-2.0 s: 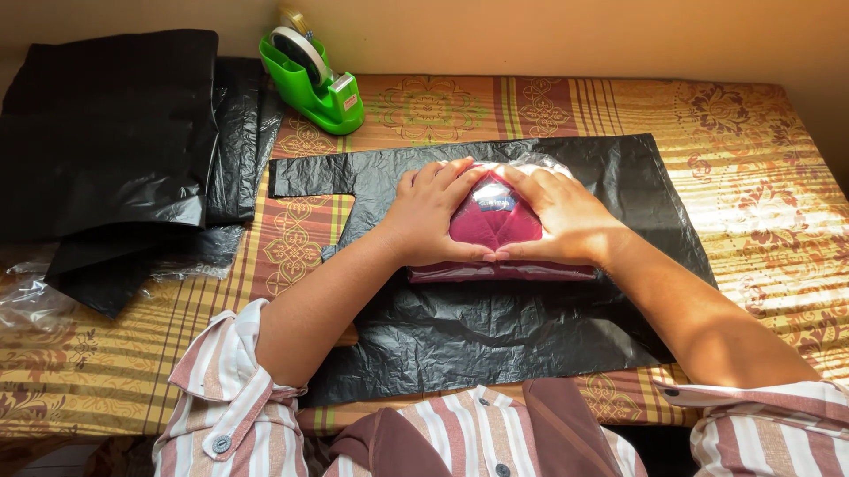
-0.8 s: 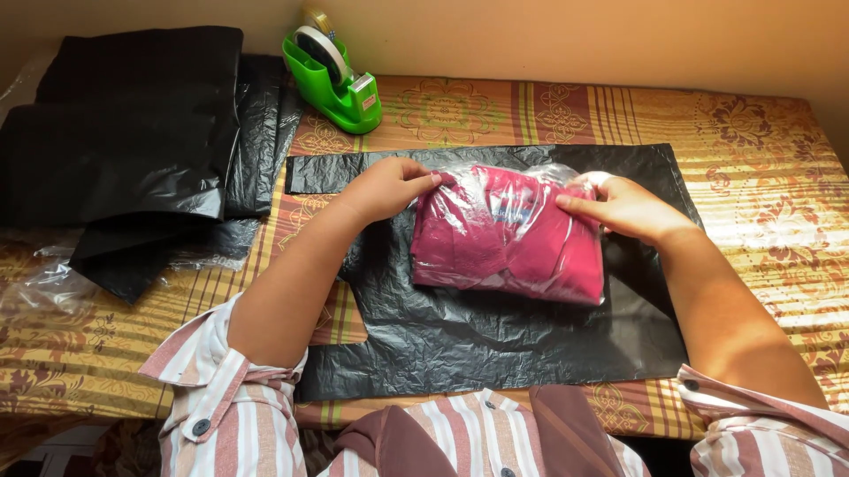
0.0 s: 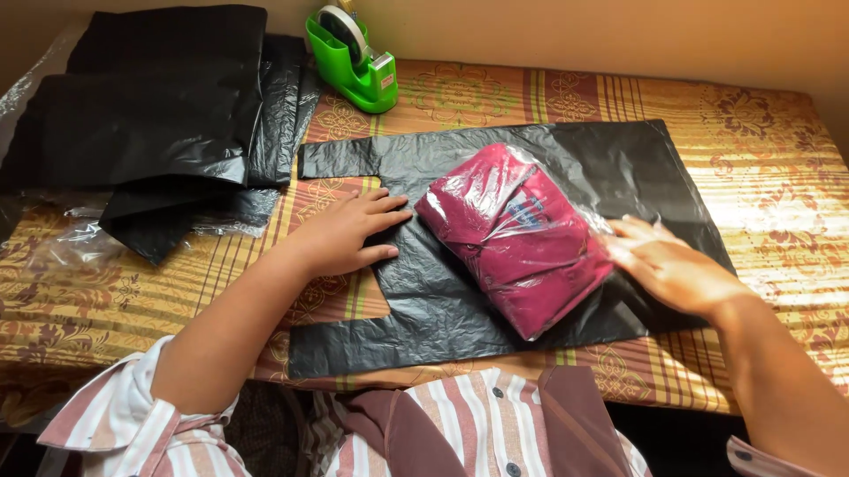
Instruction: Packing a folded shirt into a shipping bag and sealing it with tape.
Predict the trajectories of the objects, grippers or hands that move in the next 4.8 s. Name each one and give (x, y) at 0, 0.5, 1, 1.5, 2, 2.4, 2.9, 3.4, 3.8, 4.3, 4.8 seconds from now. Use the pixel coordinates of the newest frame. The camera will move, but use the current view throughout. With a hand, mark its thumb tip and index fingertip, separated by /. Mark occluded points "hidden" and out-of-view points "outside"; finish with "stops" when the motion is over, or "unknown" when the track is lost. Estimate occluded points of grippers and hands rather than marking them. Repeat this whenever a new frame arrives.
folded magenta shirt in clear plastic: (517, 240) (545, 197) (551, 206) (540, 211) (539, 207) (546, 208) (546, 208) (546, 208) (541, 210) (550, 213) (550, 213)
black plastic bag: (491, 294) (514, 270) (535, 219) stops
left hand: (394, 255)/(411, 215) (465, 308)/(458, 255) (482, 320)/(499, 286) (461, 316)/(488, 307) (407, 249)/(445, 245) (381, 273)/(420, 237) (393, 262)/(440, 235) (394, 259)/(464, 215) (398, 267)/(464, 223) (400, 264)/(465, 256) (406, 263)/(462, 256)
right hand: (618, 254)/(597, 239) (574, 147)/(577, 132) (580, 196)/(566, 141) (569, 226)/(596, 171) (572, 272)/(565, 212) (607, 255)/(599, 203) (646, 347)/(641, 280) (626, 322)/(637, 250) (618, 313)/(611, 249) (647, 301)/(631, 276) (646, 306)/(621, 265)

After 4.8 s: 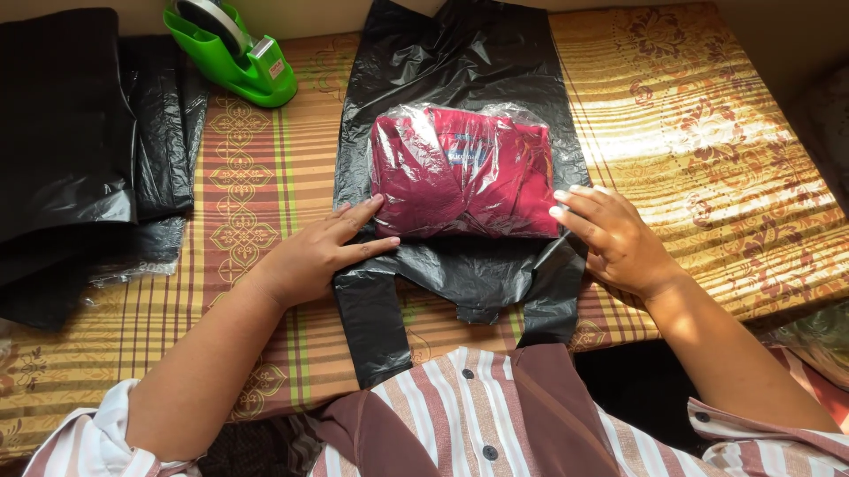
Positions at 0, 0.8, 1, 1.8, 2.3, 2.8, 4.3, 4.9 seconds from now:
folded magenta shirt in clear plastic: (463, 175) (463, 175) (463, 175) (463, 175) (463, 175) (476, 179) (414, 227) (460, 234)
black plastic bag: (462, 179) (464, 178) (463, 182) (453, 128) (459, 129) (458, 125) (447, 187) (475, 245)
left hand: (343, 258)/(398, 239) (340, 265)/(406, 243) (348, 259)/(408, 246) (337, 199)/(358, 211) (398, 275)/(415, 261) (431, 268)/(472, 236) (434, 297)/(457, 241) (437, 312)/(456, 255)
right hand: (589, 247)/(557, 213) (592, 248)/(545, 233) (575, 251)/(543, 233) (607, 175)/(593, 176) (618, 158)/(602, 160) (606, 160)/(605, 145) (448, 215)/(426, 205) (504, 164)/(462, 165)

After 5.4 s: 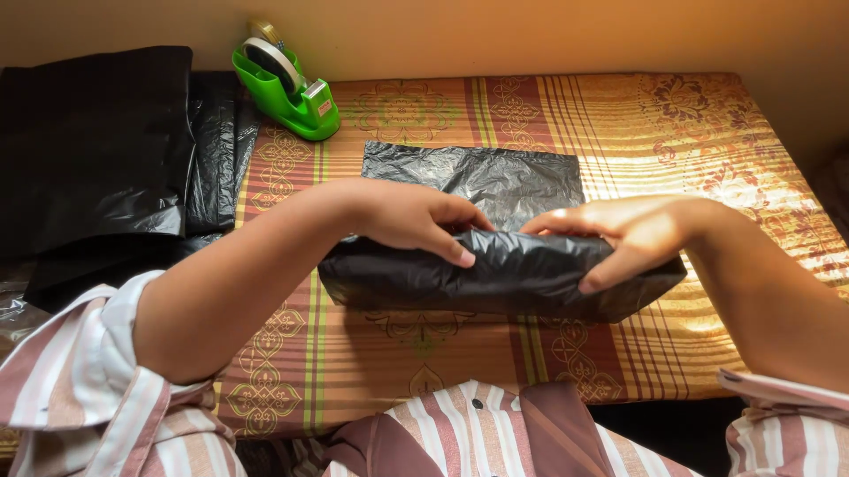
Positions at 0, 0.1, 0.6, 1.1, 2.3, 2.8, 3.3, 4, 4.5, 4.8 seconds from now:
black plastic bag: (501, 262) (497, 258) (493, 240) (485, 230) (476, 239) (476, 239) (479, 256) (483, 266) (491, 272) (485, 263)
left hand: (467, 265)/(492, 232) (462, 247)/(488, 216) (369, 216)/(403, 201) (366, 174)/(382, 193) (329, 165)/(397, 210) (345, 174)/(359, 164) (375, 173)/(412, 188) (429, 213)/(422, 187) (457, 284)/(449, 207) (483, 311)/(467, 207)
right hand: (590, 290)/(521, 231) (588, 269)/(523, 217) (586, 227)/(526, 207) (565, 191)/(519, 166) (514, 206)/(513, 198) (459, 207)/(448, 177) (438, 235)/(423, 196) (468, 206)/(455, 181) (503, 251)/(488, 210) (502, 291)/(478, 208)

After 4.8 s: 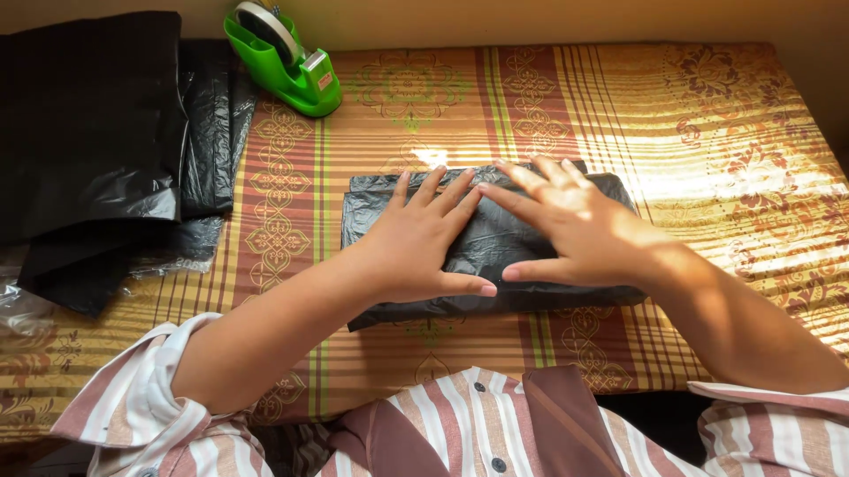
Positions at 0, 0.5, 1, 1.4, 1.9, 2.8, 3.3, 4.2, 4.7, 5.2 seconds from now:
black plastic bag: (491, 245) (488, 249) (490, 250) (490, 246) (487, 244) (487, 242) (484, 239) (488, 262) (489, 262) (497, 254)
left hand: (487, 295)/(473, 185) (487, 316)/(471, 202) (491, 306)/(473, 200) (478, 273)/(470, 194) (476, 271)/(469, 195) (429, 183)/(424, 151) (434, 181)/(427, 174) (413, 213)/(424, 198) (430, 202)/(431, 183) (496, 277)/(473, 193)
right hand: (507, 275)/(486, 186) (495, 301)/(482, 204) (499, 298)/(487, 204) (511, 277)/(499, 191) (506, 278)/(493, 196) (540, 193)/(536, 146) (503, 176)/(500, 162) (558, 214)/(535, 196) (566, 206)/(552, 193) (538, 160)/(533, 147)

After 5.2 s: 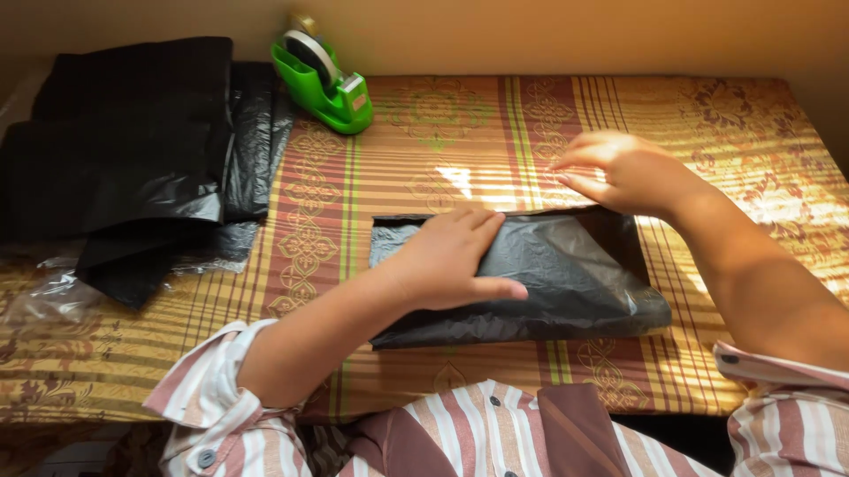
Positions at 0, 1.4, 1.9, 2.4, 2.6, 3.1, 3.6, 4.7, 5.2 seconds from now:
black plastic bag: (520, 276) (505, 275) (507, 277) (515, 268) (520, 270) (524, 275) (524, 275) (514, 268) (503, 220)
piece of clear tape: hidden (358, 82) (368, 96) (424, 97) (492, 157) (513, 200) (516, 207) hidden hidden
left hand: (519, 298)/(496, 214) (518, 324)/(500, 217) (519, 326)/(499, 220) (521, 321)/(504, 212) (520, 321)/(505, 213) (524, 322)/(507, 216) (524, 324)/(508, 218) (498, 261)/(480, 194) (472, 232)/(451, 192)
right hand: (562, 183)/(556, 170) (363, 66)/(365, 73) (370, 92)/(372, 99) (430, 114)/(420, 92) (495, 176)/(488, 140) (516, 211)/(511, 188) (518, 219)/(524, 204) (556, 388)/(547, 372) (564, 261)/(556, 243)

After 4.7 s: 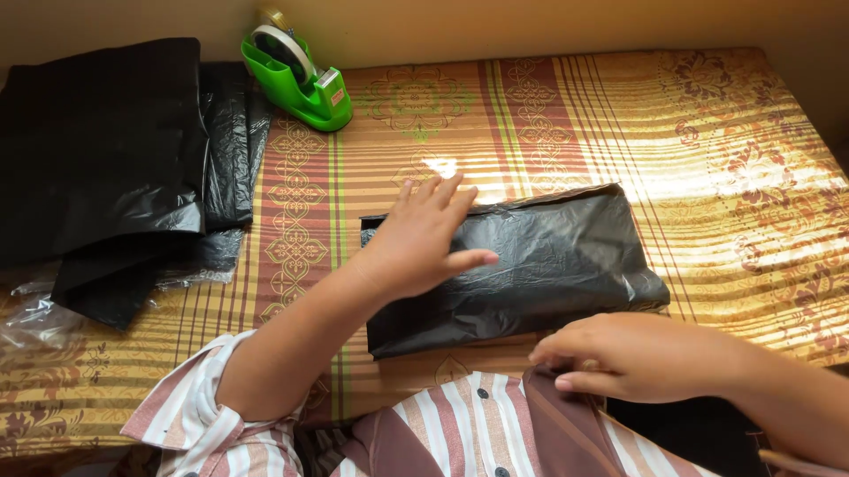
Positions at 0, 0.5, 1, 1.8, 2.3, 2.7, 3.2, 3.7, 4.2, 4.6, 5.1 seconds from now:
black plastic bag: (511, 269) (497, 218) (488, 164) (498, 168) (498, 172) (499, 171) (497, 172) (495, 176) (489, 153) (485, 153) (479, 151)
left hand: (494, 263)/(472, 193) (466, 234)/(442, 193) (470, 235)/(467, 184) (502, 83)/(483, 86) (502, 85)/(476, 95) (502, 82)/(479, 97) (500, 78)/(482, 97) (522, 117)/(523, 91) (524, 266)/(528, 241) (528, 274)/(546, 238) (521, 252)/(542, 228)
right hand: (560, 391)/(550, 373) (561, 256)/(551, 237) (553, 168)/(548, 137) (522, 273)/(512, 236) (517, 274)/(510, 233) (516, 274)/(508, 228) (518, 270)/(507, 229) (538, 262)/(520, 237) (571, 238)/(583, 218) (577, 257)/(581, 217) (579, 274)/(567, 254)

